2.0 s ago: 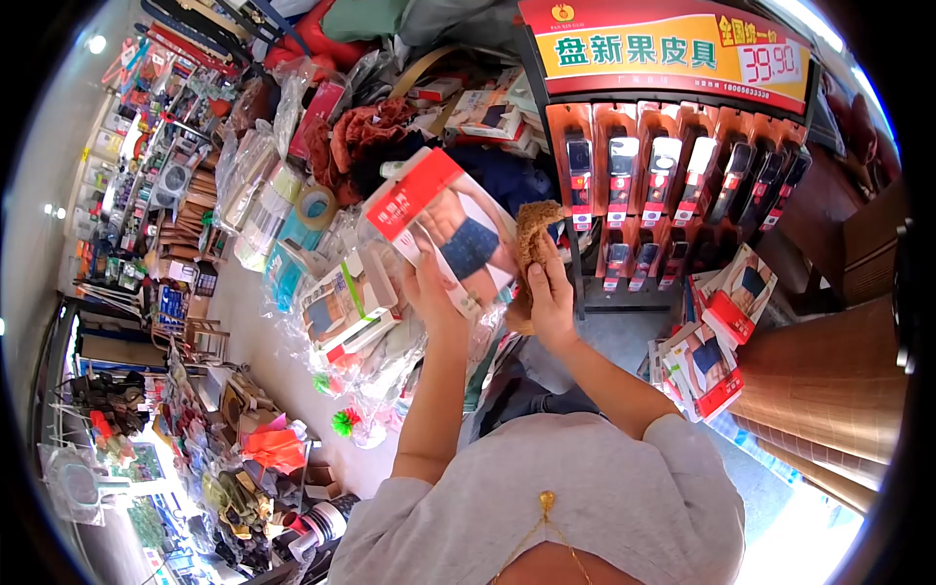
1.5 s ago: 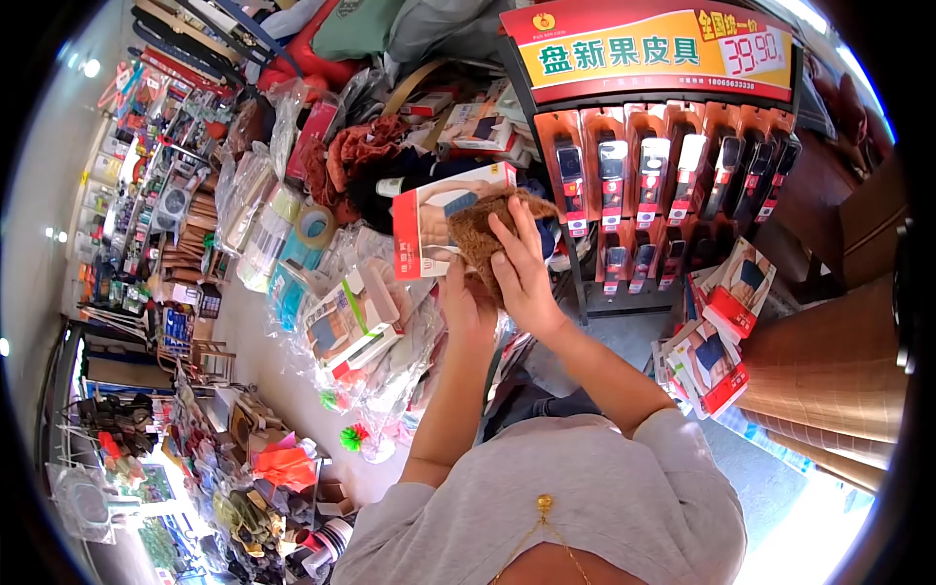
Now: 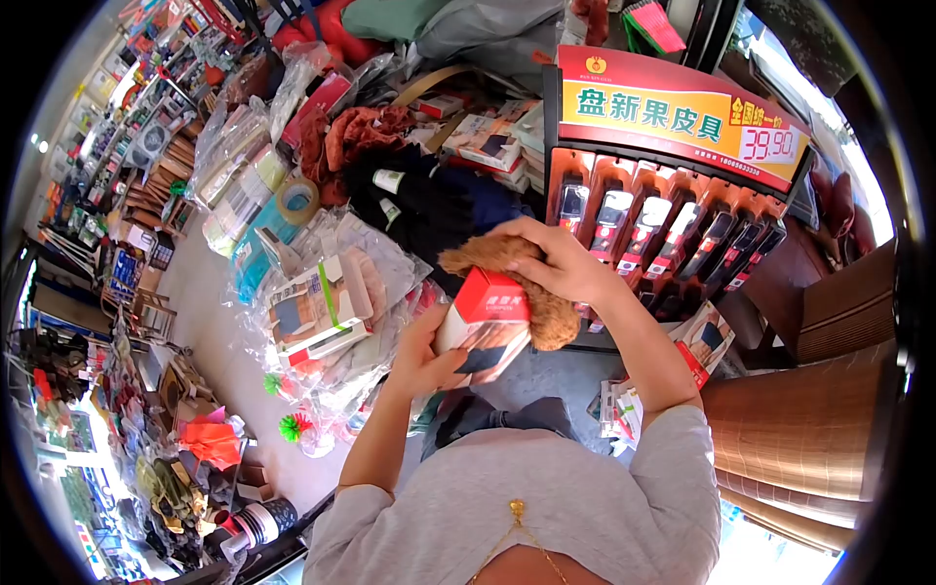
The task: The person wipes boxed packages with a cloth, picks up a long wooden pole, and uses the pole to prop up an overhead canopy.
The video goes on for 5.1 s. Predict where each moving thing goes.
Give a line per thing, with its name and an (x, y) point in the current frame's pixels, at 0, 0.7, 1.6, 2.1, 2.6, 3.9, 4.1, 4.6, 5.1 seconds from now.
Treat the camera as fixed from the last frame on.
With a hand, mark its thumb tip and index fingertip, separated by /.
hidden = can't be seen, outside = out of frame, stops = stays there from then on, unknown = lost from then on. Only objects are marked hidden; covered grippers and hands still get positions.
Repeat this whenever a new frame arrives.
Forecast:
red and white underwear box: (484, 325) (462, 314) (452, 301) (430, 322) (431, 309) (729, 360) (693, 381) (656, 404) (656, 404)
brown fuzzy cloth: (519, 275) (519, 263) (498, 281) (485, 295) (475, 363) (598, 416) (645, 459) (657, 468) (655, 349)
left hand: (454, 352)/(458, 311) (411, 346)/(419, 308) (432, 283)/(460, 264) (459, 279)/(480, 261) (434, 275)/(428, 263) (659, 334)/(638, 312) (639, 375)/(627, 365) (643, 424)/(634, 412) (336, 367)/(331, 357)
right hand: (510, 267)/(494, 236) (516, 249)/(507, 226) (479, 226)/(482, 195) (477, 283)/(469, 245) (493, 290)/(469, 291) (633, 393)/(613, 384) (663, 468)/(651, 459) (678, 475)/(667, 461) (700, 351)/(674, 322)

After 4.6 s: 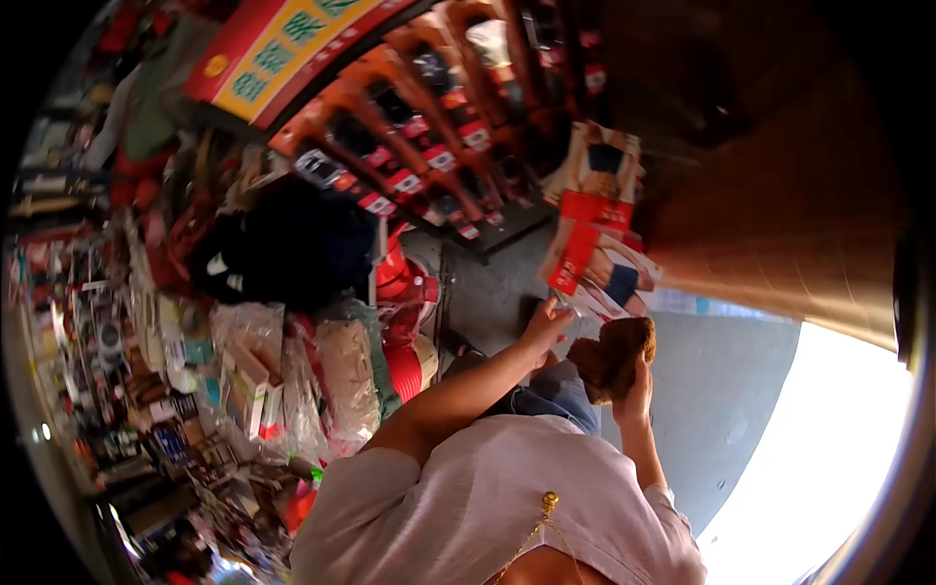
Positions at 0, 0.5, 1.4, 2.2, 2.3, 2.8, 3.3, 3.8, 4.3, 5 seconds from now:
brown fuzzy cloth: (611, 357) (445, 271) hidden (279, 345) (281, 332) (277, 326) (275, 285) (250, 331) (279, 262) (304, 289)
green and white underwear box: (244, 383) (244, 383) (249, 387) (252, 369) (252, 368) (251, 383) (274, 334) (264, 322) (296, 296) (295, 305)
left hand: (570, 311)/(560, 298) (264, 433)/(263, 425) (230, 434)/(239, 427) (244, 412)/(247, 411) (244, 413)/(246, 412) (246, 439)/(230, 417) (281, 409)/(261, 380) (300, 387)/(260, 358) (300, 386)/(274, 368) (307, 402)/(292, 392)
right hand: (642, 355)/(625, 340) (496, 241)/(439, 227) unknown

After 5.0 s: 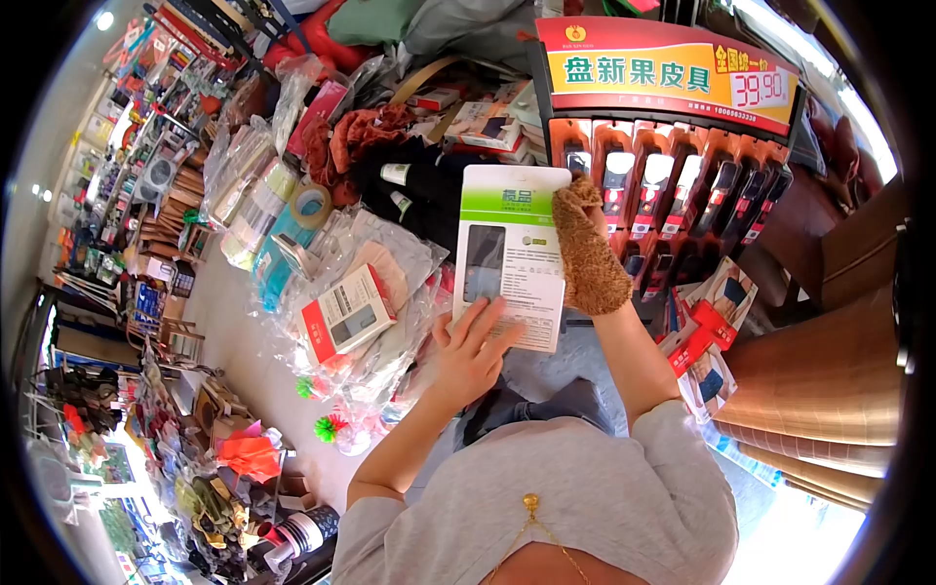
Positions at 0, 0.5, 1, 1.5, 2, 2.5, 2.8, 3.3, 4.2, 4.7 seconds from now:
brown fuzzy cloth: (589, 249) (617, 236) (526, 266) (509, 263) (543, 215) (507, 222) (517, 180) (539, 187) (502, 269) (573, 201)
green and white underwear box: (512, 257) (529, 265) (534, 233) (518, 266) (515, 287) (518, 303) (517, 284) (505, 274) (451, 216) (506, 223)
left hand: (496, 346)/(508, 326) (495, 340)/(482, 287) (511, 320)/(495, 262) (497, 334)/(481, 284) (492, 351)/(478, 298) (487, 348)/(479, 295) (490, 347)/(475, 296) (474, 334)/(466, 290) (428, 252)/(455, 236) (465, 281)/(492, 274)
right hand: (564, 197)/(563, 181) (603, 177)/(573, 176) (475, 295)/(467, 222) (467, 263)/(457, 213) (567, 145)/(553, 173) (503, 221)/(499, 197) (536, 160)/(531, 170) (550, 179)/(542, 188) (510, 296)/(503, 275) (589, 185)/(579, 174)

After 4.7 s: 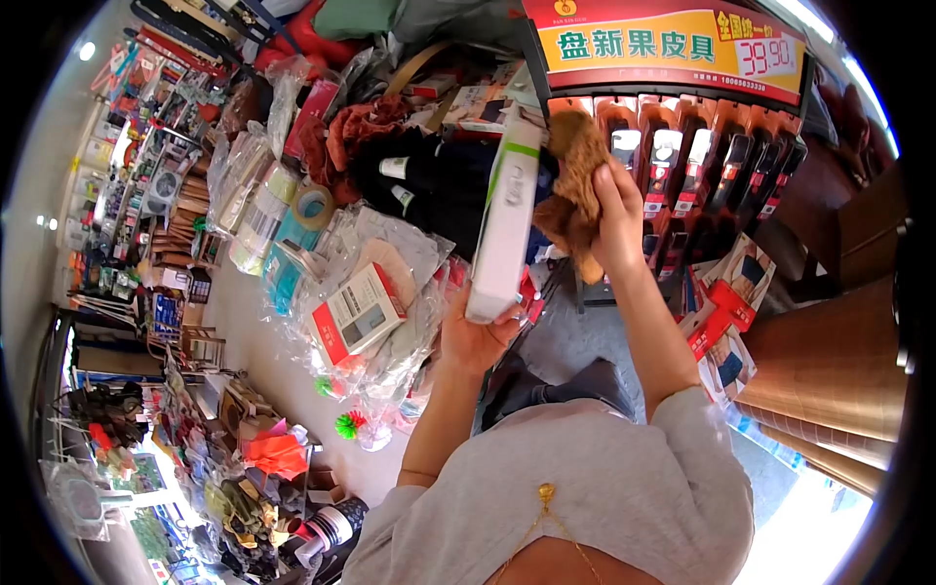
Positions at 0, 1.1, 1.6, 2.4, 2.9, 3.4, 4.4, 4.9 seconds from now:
brown fuzzy cloth: (573, 190) (585, 187) (551, 293) (720, 441) (717, 419) (614, 321) (520, 304) (534, 303)
green and white underwear box: (506, 216) (523, 257) (509, 223) (736, 320) (729, 332) stops
left hand: (467, 281)/(493, 273) (485, 290)/(478, 258) (477, 254)/(481, 238) (722, 308)/(722, 301) (693, 306)/(690, 288) (599, 353)/(604, 334) (451, 305)/(454, 296) (342, 350)/(348, 346)
right hand: (590, 172)/(578, 161) (563, 186)/(565, 156) (524, 319)/(515, 300) (738, 440)/(736, 433) (728, 416)/(723, 409) (631, 327)/(631, 309) (566, 285)/(544, 277) (552, 277)/(522, 276)

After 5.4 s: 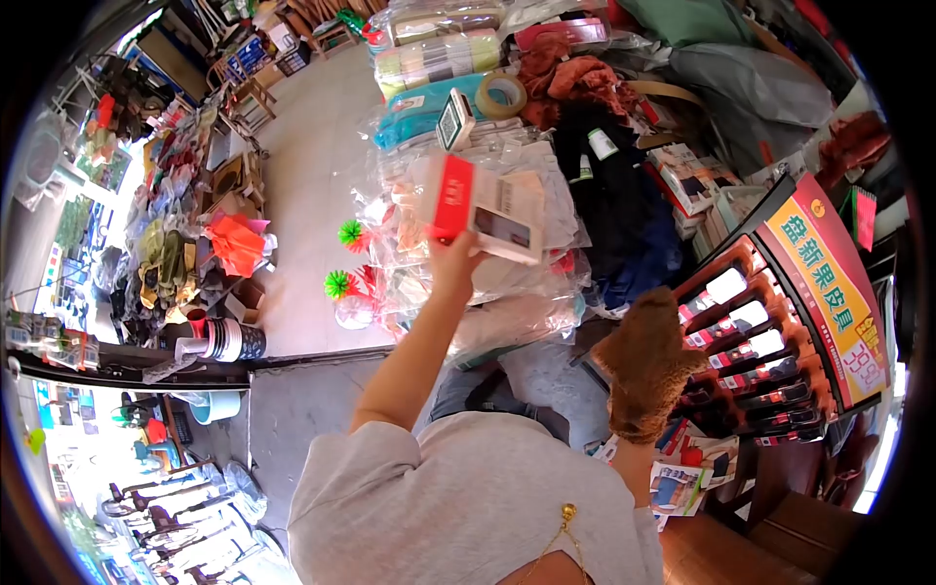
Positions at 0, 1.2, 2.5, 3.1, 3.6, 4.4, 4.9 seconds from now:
brown fuzzy cloth: (645, 363) (667, 306) (679, 300) (652, 315) (700, 311) (684, 340) (674, 354)
red and white underwear box: (483, 211) (627, 315) (633, 341) (629, 334) (649, 324) (662, 303) (671, 287)
left hand: (472, 232)/(464, 221) (605, 335)/(612, 301) (623, 348)/(618, 322) (619, 343)/(624, 302) (610, 333)/(616, 302) (603, 348)/(631, 340) (603, 302)/(603, 255)
right hand: (674, 354)/(662, 332) (687, 293)/(681, 279) (713, 282)/(701, 270) (675, 287)/(678, 276) (727, 307)/(725, 294) (720, 322)/(693, 297) (670, 343)/(684, 324)

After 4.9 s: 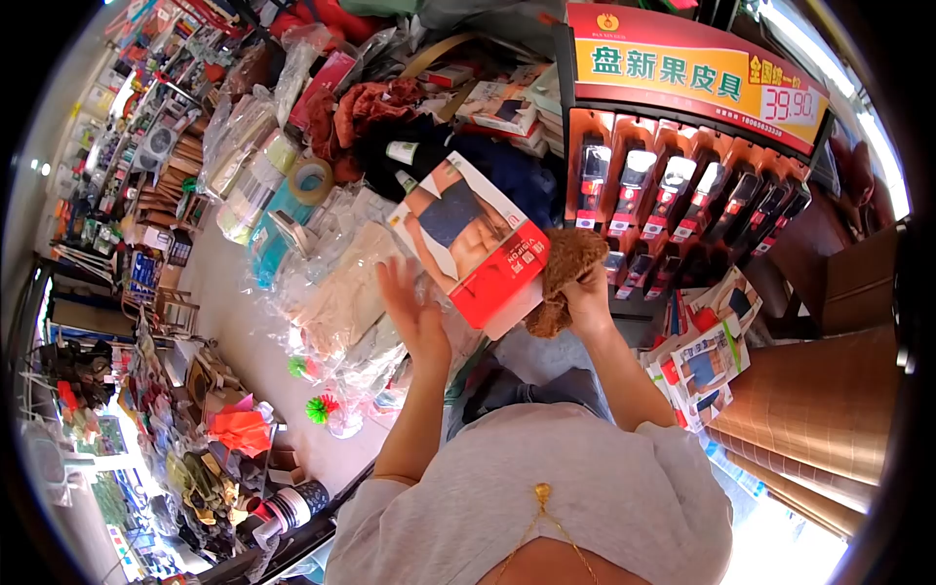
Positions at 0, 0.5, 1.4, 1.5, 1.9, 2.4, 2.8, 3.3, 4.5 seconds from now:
brown fuzzy cloth: (565, 275) (598, 272) (537, 276) (540, 279) (592, 320) (675, 396) (699, 465) (737, 422) (628, 298)
red and white underwear box: (471, 244) (451, 255) (494, 324) (496, 327) (507, 264) (666, 258) (726, 358) stops
left hand: (443, 298)/(409, 265) (430, 272)/(396, 238) (478, 335)/(459, 279) (476, 337)/(457, 280) (474, 270)/(463, 222) (654, 254)/(644, 214) (729, 340)/(728, 323) (651, 288)/(640, 264) (504, 112)/(502, 121)
right hand: (550, 271)/(553, 243) (620, 266)/(621, 236) (541, 234)/(534, 245) (548, 232)/(535, 244) (561, 304)/(544, 265) (657, 376)/(662, 364) (689, 449)/(694, 441) (722, 408)/(723, 405) (627, 266)/(634, 258)

